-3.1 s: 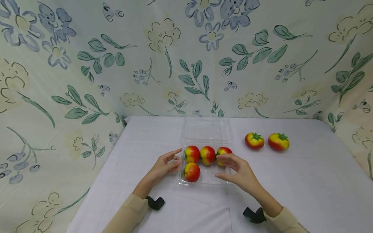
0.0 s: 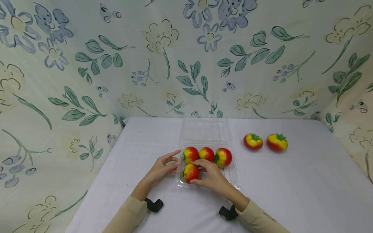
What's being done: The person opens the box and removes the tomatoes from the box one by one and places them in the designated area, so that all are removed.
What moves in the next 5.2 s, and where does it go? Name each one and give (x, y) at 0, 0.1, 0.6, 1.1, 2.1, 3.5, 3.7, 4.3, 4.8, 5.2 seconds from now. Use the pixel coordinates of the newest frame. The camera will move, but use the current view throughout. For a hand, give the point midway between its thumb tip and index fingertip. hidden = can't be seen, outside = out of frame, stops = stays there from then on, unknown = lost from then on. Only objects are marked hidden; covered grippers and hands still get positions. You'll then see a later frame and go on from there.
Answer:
red and yellow tomato: (191, 173) (191, 173) (192, 172) (192, 171) (195, 170) (211, 162) (214, 161) (220, 159) (224, 158) (229, 155)
right hand: (193, 174) (193, 174) (194, 172) (195, 171) (200, 170) (219, 162) (222, 161) (228, 161) (233, 159) (240, 156)

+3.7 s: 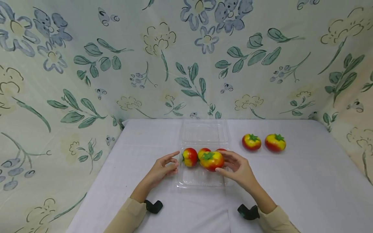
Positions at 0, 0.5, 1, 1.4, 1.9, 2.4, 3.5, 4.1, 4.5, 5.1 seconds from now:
red and yellow tomato: (212, 161) (218, 160) (223, 158) (228, 156) (237, 154) (247, 150) (263, 150) (269, 150) (274, 150) (280, 151)
right hand: (221, 162) (227, 161) (232, 159) (238, 157) (247, 155) (257, 153) (273, 152) (279, 152) (284, 152) (290, 152)

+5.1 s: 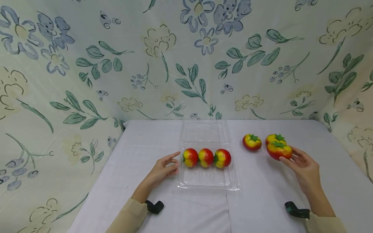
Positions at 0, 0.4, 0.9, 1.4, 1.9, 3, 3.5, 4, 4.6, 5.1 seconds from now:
red and yellow tomato: (280, 151) (290, 150) (295, 149) (300, 148) (302, 148) (303, 147) (304, 145) (304, 143) stops
right hand: (290, 151) (300, 151) (305, 150) (310, 149) (312, 150) (313, 148) (315, 145) (313, 143) stops

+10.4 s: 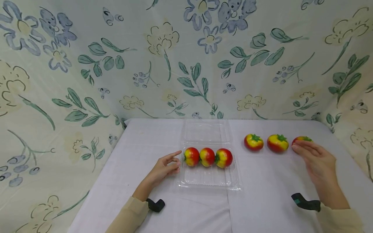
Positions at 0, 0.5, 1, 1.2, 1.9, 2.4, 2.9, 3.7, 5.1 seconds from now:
right hand: (302, 142) (280, 144) (268, 147) (264, 148) (252, 150) (242, 151) (235, 153) (228, 155) (227, 158)

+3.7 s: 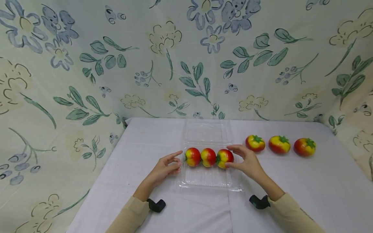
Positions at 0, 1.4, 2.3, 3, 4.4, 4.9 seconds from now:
right hand: (230, 156) (228, 158) (228, 158) (230, 156) (234, 154) (237, 153)

